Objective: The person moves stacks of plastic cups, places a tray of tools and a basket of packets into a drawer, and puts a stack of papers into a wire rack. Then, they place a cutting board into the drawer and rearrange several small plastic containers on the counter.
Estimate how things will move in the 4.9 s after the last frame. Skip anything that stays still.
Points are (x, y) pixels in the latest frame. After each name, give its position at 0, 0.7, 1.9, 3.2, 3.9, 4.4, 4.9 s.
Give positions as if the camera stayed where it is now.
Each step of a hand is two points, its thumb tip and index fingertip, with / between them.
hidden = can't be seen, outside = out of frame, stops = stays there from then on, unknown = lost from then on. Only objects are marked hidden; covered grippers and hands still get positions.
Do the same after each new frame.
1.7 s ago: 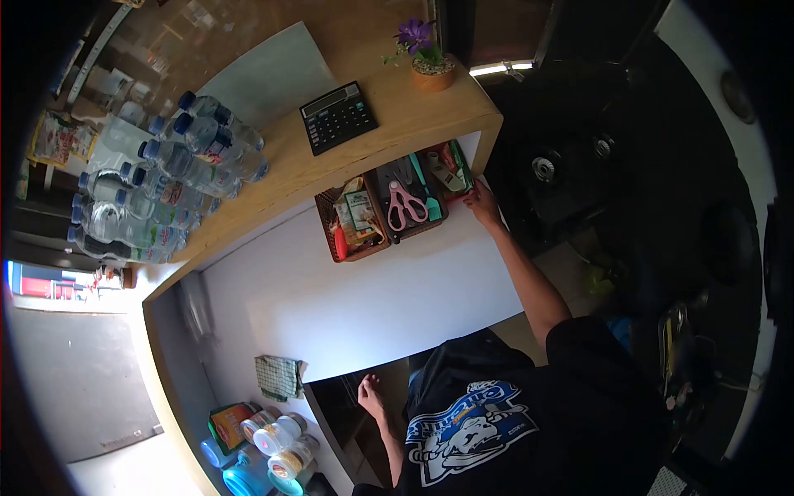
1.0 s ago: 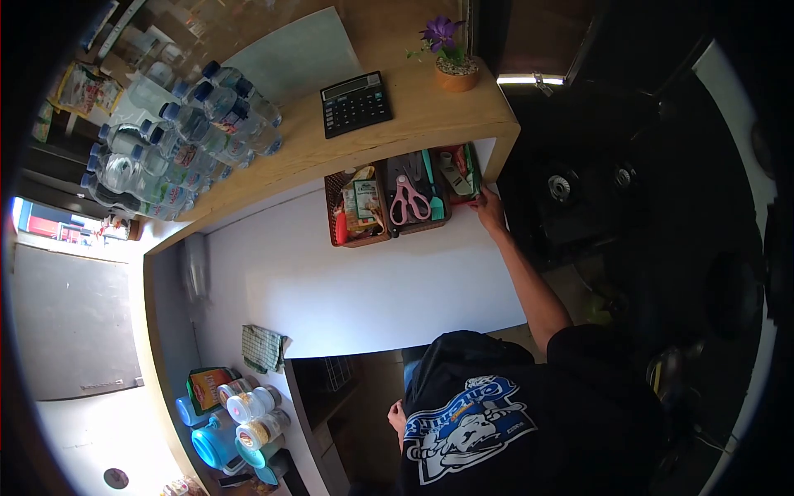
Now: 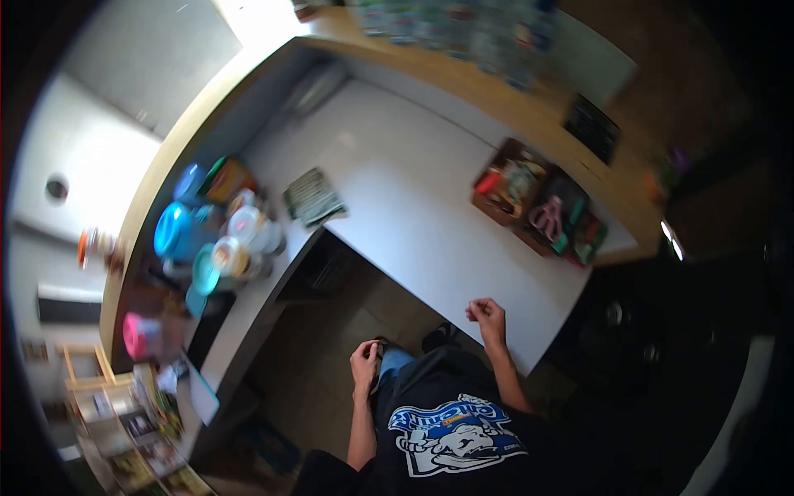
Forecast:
wire rack with a stack of papers: (171, 376) (171, 376) (171, 376) (180, 377) (295, 396) (409, 355) (511, 326)
left hand: (375, 344)/(377, 342) (296, 432)/(298, 430) (168, 394)/(171, 389) (172, 382)/(174, 378) (266, 389)/(274, 382) (369, 339)/(376, 331) (477, 322)/(484, 311)
right hand: (472, 303)/(471, 305) (318, 367)/(320, 368) (177, 371)/(178, 364) (189, 388)/(192, 376) (313, 429)/(326, 417) (416, 396)/(438, 386) (520, 357)/(533, 349)

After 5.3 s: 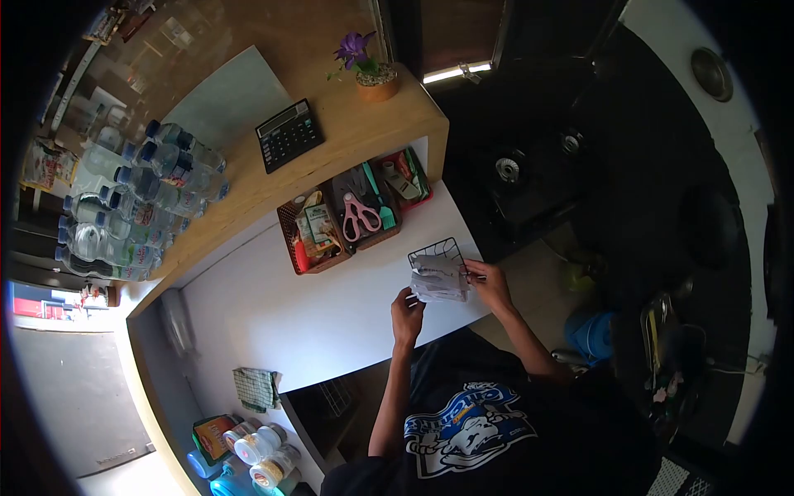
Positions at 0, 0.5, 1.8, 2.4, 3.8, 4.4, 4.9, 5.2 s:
wire rack with a stack of papers: (439, 272) (435, 246) (425, 224) stops
left hand: (423, 299)/(414, 288) (422, 276)/(415, 268) (387, 348)/(391, 343) (376, 458)/(385, 453) outside outside outside outside
right hand: (468, 276)/(464, 260) (464, 251)/(459, 234) (456, 280)/(453, 281) (378, 399)/(378, 397) outside outside outside outside

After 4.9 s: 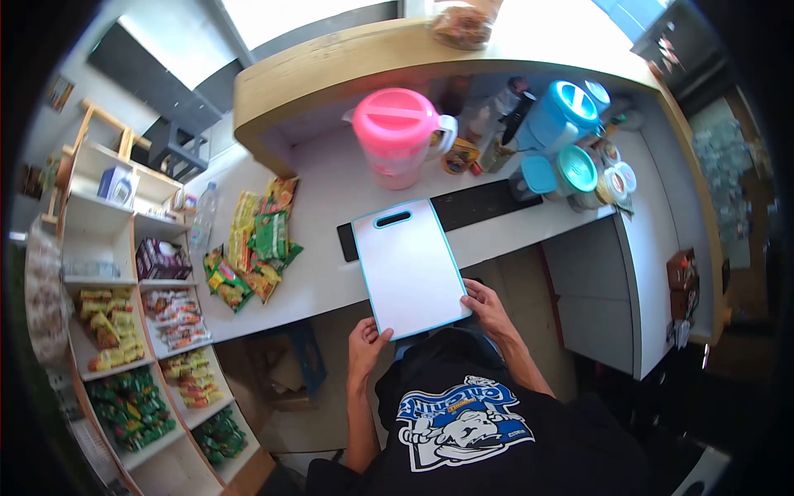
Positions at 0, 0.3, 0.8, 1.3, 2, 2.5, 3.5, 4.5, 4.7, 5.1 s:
white cutting board with teal rim: (409, 268) (478, 259) (624, 297) (665, 338) (686, 355) (685, 373) (686, 350) (692, 342) stops
left hand: (391, 330)/(381, 319) (446, 334)/(434, 315) (587, 338)/(586, 319) (642, 343)/(643, 331) (670, 340)/(667, 335) (667, 380)/(669, 372) (670, 368)/(677, 360) (676, 360)/(676, 358) (676, 361)/(677, 358) (677, 353)/(675, 348)
right hand: (461, 298)/(456, 283) (524, 313)/(520, 293) (624, 359)/(624, 344) (657, 382)/(657, 377) (687, 376)/(683, 379) (684, 388)/(684, 389) (681, 364)/(686, 363) (687, 352)/(692, 353) (689, 348)/(694, 349) (691, 346)/(696, 346)

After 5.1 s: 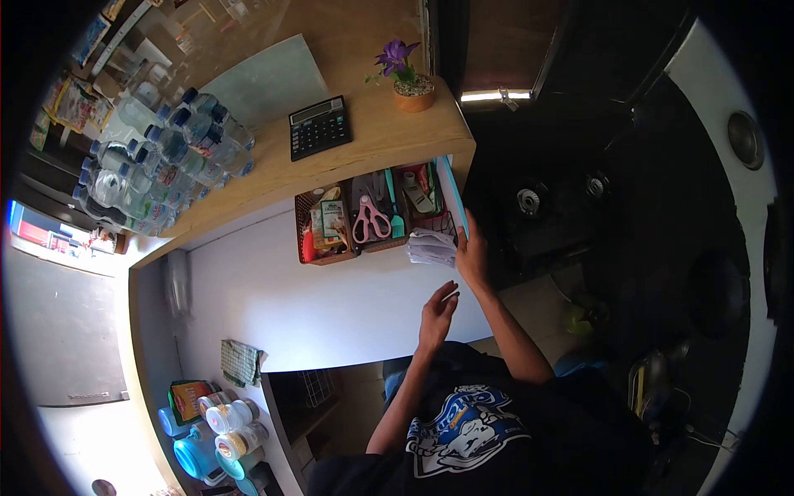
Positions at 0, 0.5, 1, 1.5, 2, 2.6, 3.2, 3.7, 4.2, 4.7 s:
plastic jar with red and cream lid label: (231, 446) (231, 446) (231, 446) (231, 446) (231, 446) (231, 446) (231, 446) (231, 446) (229, 446) (219, 409)
clear plastic jar with pink lid sticker: (221, 418) (221, 418) (221, 418) (221, 418) (221, 418) (221, 418) (221, 418) (221, 418) (217, 419) (226, 385)
left hand: (456, 298)/(451, 282) (422, 266)/(429, 258) (419, 266)/(426, 257) (386, 332)/(397, 320) (342, 389)/(349, 376) (349, 483)/(351, 474) outside/(308, 493) (238, 463)/(222, 467) (236, 453)/(215, 456) (227, 424)/(199, 413)
right hand: (461, 230)/(466, 210) (460, 229)/(466, 207) (460, 230)/(466, 208) (461, 238)/(468, 217) (455, 315)/(452, 327) (350, 420)/(354, 423) (288, 464)/(291, 462) (229, 437)/(204, 426) (224, 437)/(199, 418) (229, 405)/(208, 384)

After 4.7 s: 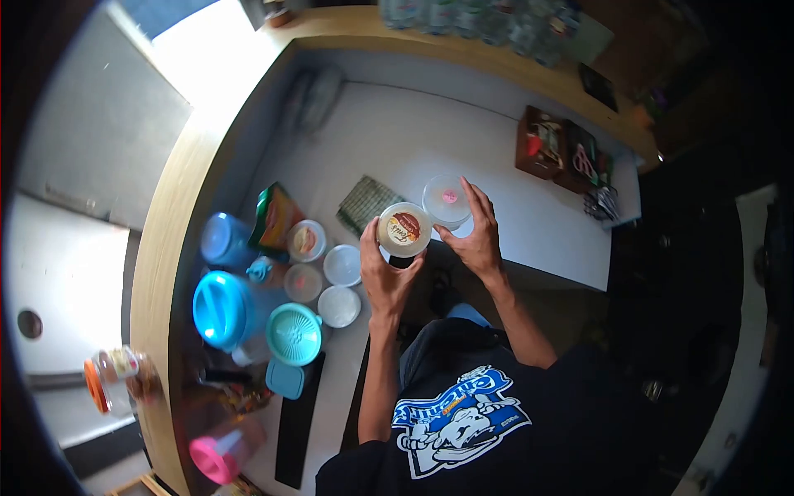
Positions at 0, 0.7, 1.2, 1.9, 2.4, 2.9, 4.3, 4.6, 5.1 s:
plastic jar with red and cream lid label: (403, 231) (468, 193) (470, 189) (480, 122) (485, 108) stops
clear plastic jar with pink lid sticker: (447, 202) (502, 197) (501, 199) (508, 131) (511, 117) stops
plastic jar with white contents: (339, 306) (339, 306) (339, 306) (339, 306) (339, 306) (339, 306) (341, 306) (378, 259) (461, 217)
clear plastic jar with plain lid: (344, 265) (344, 265) (344, 265) (344, 265) (344, 265) (344, 265) (350, 262) (402, 216) (494, 216)
left hand: (420, 252)/(378, 219) (481, 206)/(459, 176) (475, 208)/(475, 185) (476, 138)/(485, 118) (480, 128)/(488, 103) (478, 209)/(476, 205) (364, 302)/(320, 312) (401, 266)/(352, 255) (473, 233)/(448, 202)
right hand: (442, 226)/(465, 179) (495, 209)/(519, 183) (501, 219)/(507, 195) (497, 159)/(511, 129) (501, 142)/(511, 115) (495, 138)/(507, 116) (358, 280)/(347, 240) (406, 238)/(408, 188) (487, 230)/(513, 205)

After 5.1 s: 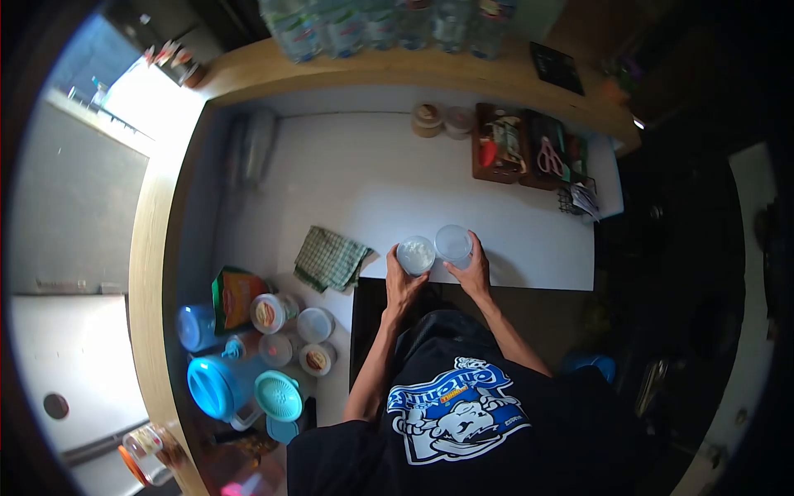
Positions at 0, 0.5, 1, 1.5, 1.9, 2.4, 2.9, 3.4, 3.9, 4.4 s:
plastic jar with white contents: (414, 255) (426, 249) (429, 193) (426, 145) stops
clear plastic jar with plain lid: (453, 244) (464, 245) (463, 193) (459, 147) stops
plastic jar with red and cream lid label: (316, 360) (316, 360) (316, 360) (316, 360) (316, 360) (316, 360) (316, 360) (317, 359) (325, 322) (355, 213)
clear plastic jar with plain lid: (314, 325) (314, 325) (314, 325) (314, 325) (314, 325) (314, 325) (314, 325) (317, 321) (347, 282) (396, 198)
left hand: (428, 273)/(397, 244) (429, 273)/(415, 247) (425, 216)/(425, 191) (418, 171)/(425, 141) (424, 172)/(417, 142) (359, 319)/(361, 314) (334, 358)/(311, 379) (332, 353)/(304, 369) (345, 324)/(304, 327) (375, 224)/(337, 213)
right hand: (445, 264)/(471, 231) (467, 265)/(480, 232) (468, 223)/(470, 192) (459, 180)/(460, 149) (457, 177)/(460, 145) (434, 180)/(439, 153) (339, 327)/(306, 300) (328, 334)/(301, 307) (354, 302)/(341, 259) (388, 215)/(411, 179)

